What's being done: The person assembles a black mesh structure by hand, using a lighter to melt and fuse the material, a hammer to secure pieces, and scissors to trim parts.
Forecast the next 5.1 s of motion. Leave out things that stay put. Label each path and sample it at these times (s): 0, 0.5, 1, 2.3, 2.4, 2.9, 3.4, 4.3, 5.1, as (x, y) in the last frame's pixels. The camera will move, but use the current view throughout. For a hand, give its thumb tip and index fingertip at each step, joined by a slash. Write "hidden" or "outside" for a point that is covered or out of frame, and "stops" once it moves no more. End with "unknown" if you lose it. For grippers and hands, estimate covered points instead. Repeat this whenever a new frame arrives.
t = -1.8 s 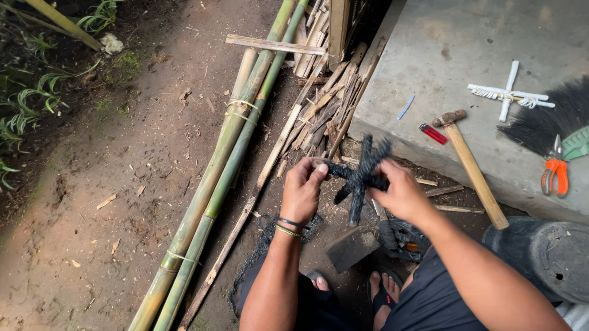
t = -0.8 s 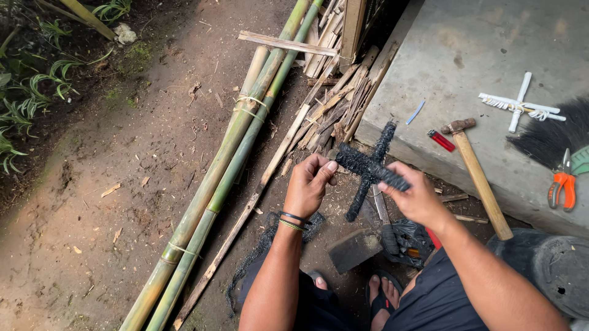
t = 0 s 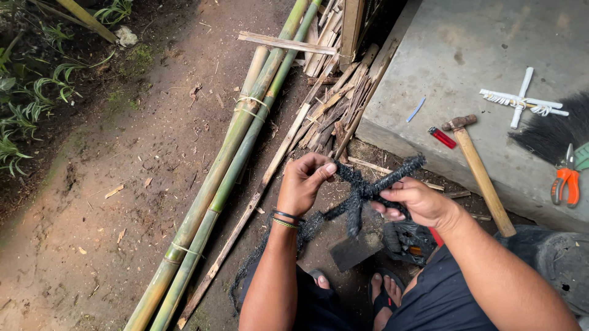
black mesh-wrapped cross frame: (363, 190) (364, 167) (365, 172) (366, 168) (366, 169) (325, 179) (334, 186) (343, 179) (358, 182)
red lighter: (442, 137) (442, 137) (442, 137) (442, 137) (442, 137) (418, 126) (418, 116) (417, 100) (389, 140)
translucent glue stick: (416, 109) (416, 109) (416, 109) (416, 109) (416, 109) (416, 109) (416, 109) (416, 109) (370, 143)
left hand: (335, 166)/(333, 169) (328, 161)/(329, 167) (324, 156)/(323, 167) (336, 167)/(332, 159) (340, 170)/(336, 159) (320, 179)/(320, 172) (335, 191)/(333, 185) (339, 182)/(338, 175) (351, 188)/(352, 176)
right hand: (382, 197)/(376, 205) (376, 184)/(374, 172) (379, 178)/(387, 180) (369, 184)/(374, 175) (368, 186)/(377, 173) (425, 142)/(430, 132) (409, 118)/(402, 108) (416, 107)/(420, 101) (375, 151)/(373, 145)

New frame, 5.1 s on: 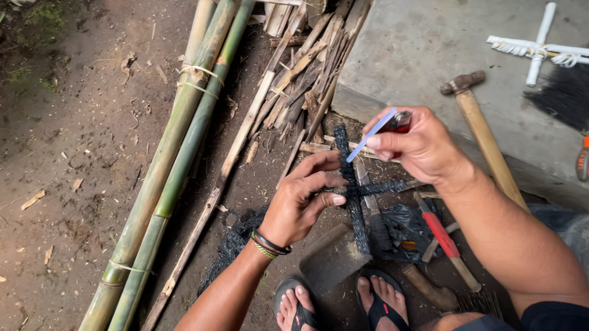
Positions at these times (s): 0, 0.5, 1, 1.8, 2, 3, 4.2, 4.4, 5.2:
black mesh-wrapped cross frame: (353, 191) (356, 210) (360, 217) (365, 220) stops
red lighter: (398, 123) (401, 152) (414, 153) (406, 153) stops
translucent glue stick: (371, 135) (359, 170) (373, 184) (382, 184) (385, 186) stops
left hand: (344, 200)/(344, 183) (346, 219)/(343, 201) (349, 229)/(347, 212) (350, 234)/(350, 216) stops
right hand: (376, 139)/(371, 129) (390, 152)/(380, 133) (400, 164)/(404, 136) (394, 162)/(406, 140) (392, 163)/(403, 143) (388, 159)/(405, 139) (388, 163)/(407, 143) (387, 162)/(406, 142) (386, 163)/(403, 144)

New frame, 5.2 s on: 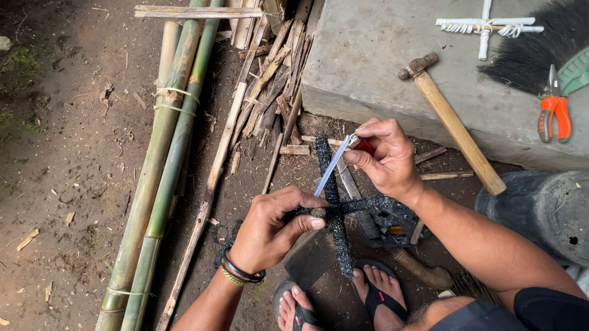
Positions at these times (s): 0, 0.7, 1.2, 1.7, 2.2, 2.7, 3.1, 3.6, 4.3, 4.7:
red lighter: (363, 145) (362, 146) (372, 144) (341, 200) (405, 204) (392, 204) (388, 205) (392, 206) (396, 213) (389, 206)
translucent glue stick: (331, 166) (332, 166) (333, 167) (337, 161) (360, 192) (353, 192) (353, 195) (354, 193) stops
left hand: (323, 224)/(322, 208) (324, 223)/(322, 207) (324, 223)/(321, 207) (327, 224)/(325, 209) (306, 229)/(304, 218) (305, 229)/(299, 220) (306, 231)/(300, 223) stops
right hand: (350, 154)/(362, 135) (349, 154)/(362, 134) (350, 153)/(365, 126) (338, 179)/(328, 166) (365, 206)/(360, 197) (355, 208)/(350, 201) (352, 209)/(348, 204) (350, 208)/(346, 201) (354, 213)/(352, 206) (349, 206)/(346, 198)

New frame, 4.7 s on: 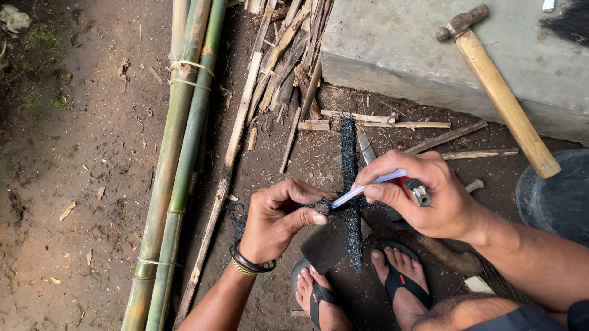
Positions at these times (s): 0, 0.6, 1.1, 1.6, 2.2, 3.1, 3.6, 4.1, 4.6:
black mesh-wrapped cross frame: (352, 200) (331, 183) (320, 169) (339, 163) (332, 170) (329, 180) (336, 179) (338, 163) (348, 185)
red lighter: (414, 190) (442, 73) (397, 132) (371, 174) (364, 179) (360, 192) (365, 186) (371, 163) (388, 190)
translucent glue stick: (369, 188) (426, 47) (403, 45) stops
knife with dark wrapped handle: (368, 154) (368, 154) (368, 154) (368, 154) (368, 154) (368, 154) (368, 154) (368, 154) (371, 171)
left hand: (323, 217)/(315, 207) (292, 183)/(286, 171) (276, 163)/(273, 149) (290, 155)/(261, 125) (297, 170)/(270, 131) (299, 190)/(295, 156) (300, 195)/(298, 156) (324, 168)/(319, 138) (337, 186)/(339, 159)
right hand: (368, 190)/(365, 181) (427, 71)/(423, 51) (371, 143)/(361, 133) (349, 190)/(354, 179) (358, 186)/(352, 167) (350, 198)/(347, 184) (351, 193)/(355, 186) (366, 168)/(366, 161) (382, 203)/(394, 183)

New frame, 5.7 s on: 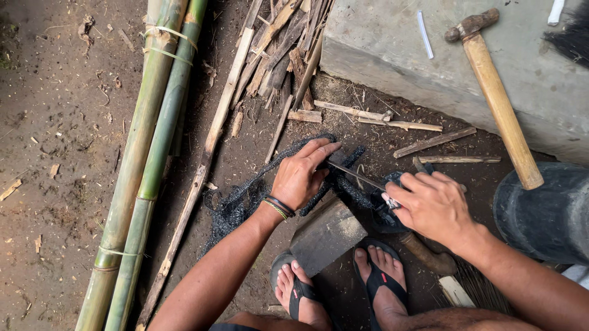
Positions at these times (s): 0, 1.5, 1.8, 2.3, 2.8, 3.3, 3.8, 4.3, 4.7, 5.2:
black mesh-wrapped cross frame: (333, 177) (333, 175) (334, 175) (336, 173) (349, 169) (364, 152) (367, 155) (369, 150) (366, 156) (362, 149)
red lighter: (392, 202) (341, 181) (336, 167) (406, 153) (387, 152) (393, 155) (398, 158) (406, 161) (403, 171) (395, 168)
knife with dark wrapped handle: (366, 181) (324, 147) (359, 142) (397, 136) (455, 153) stops
left hand: (322, 172)/(338, 143) (322, 170)/(340, 145) (326, 174)/(345, 145) (324, 175)/(330, 128) (334, 170)/(320, 124) (320, 163)/(307, 134) (318, 174)/(309, 165) (311, 163)/(303, 162) (305, 149)/(290, 149) (253, 125)/(284, 107)
right hand: (396, 209)/(390, 191) (353, 183)/(352, 174) (346, 170)/(348, 166) (410, 161)/(409, 149) (362, 162)/(364, 143) (375, 162)/(385, 171) (379, 165)/(373, 159) (382, 164)/(382, 147) (393, 154)/(390, 149) (375, 160)/(384, 152)

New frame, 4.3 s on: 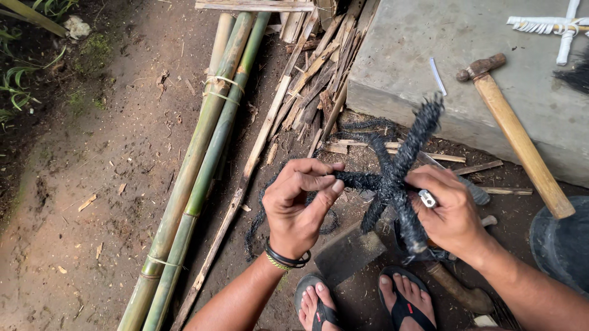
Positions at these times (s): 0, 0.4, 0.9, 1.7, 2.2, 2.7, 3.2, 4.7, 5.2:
black mesh-wrapped cross frame: (391, 184) (389, 190) (387, 186) (315, 185) (318, 218) (334, 230) (335, 234) (339, 239) (339, 237)
red lighter: (427, 199) (424, 208) (417, 205) (448, 100) (445, 82) (398, 133) (397, 152) (392, 160) (392, 159)
translucent glue stick: (437, 76) (437, 76) (437, 76) (437, 76) (430, 74) (273, 180) (346, 169) (357, 173) (356, 173)
left hand: (340, 188)/(333, 186) (335, 178)/(323, 177) (295, 155)/(320, 144) (305, 159)/(312, 145) (323, 187)/(338, 172) (342, 198)/(358, 177) (340, 203)/(356, 189) (345, 207)/(358, 193) (344, 205)/(360, 194)
right hand: (404, 199)/(405, 185) (415, 192)/(412, 187) (398, 197)/(407, 189) (432, 103)/(441, 102) (446, 103)/(459, 80) (384, 147)/(381, 146) (384, 155)/(375, 130) (380, 165)/(389, 146) (379, 165)/(388, 147)

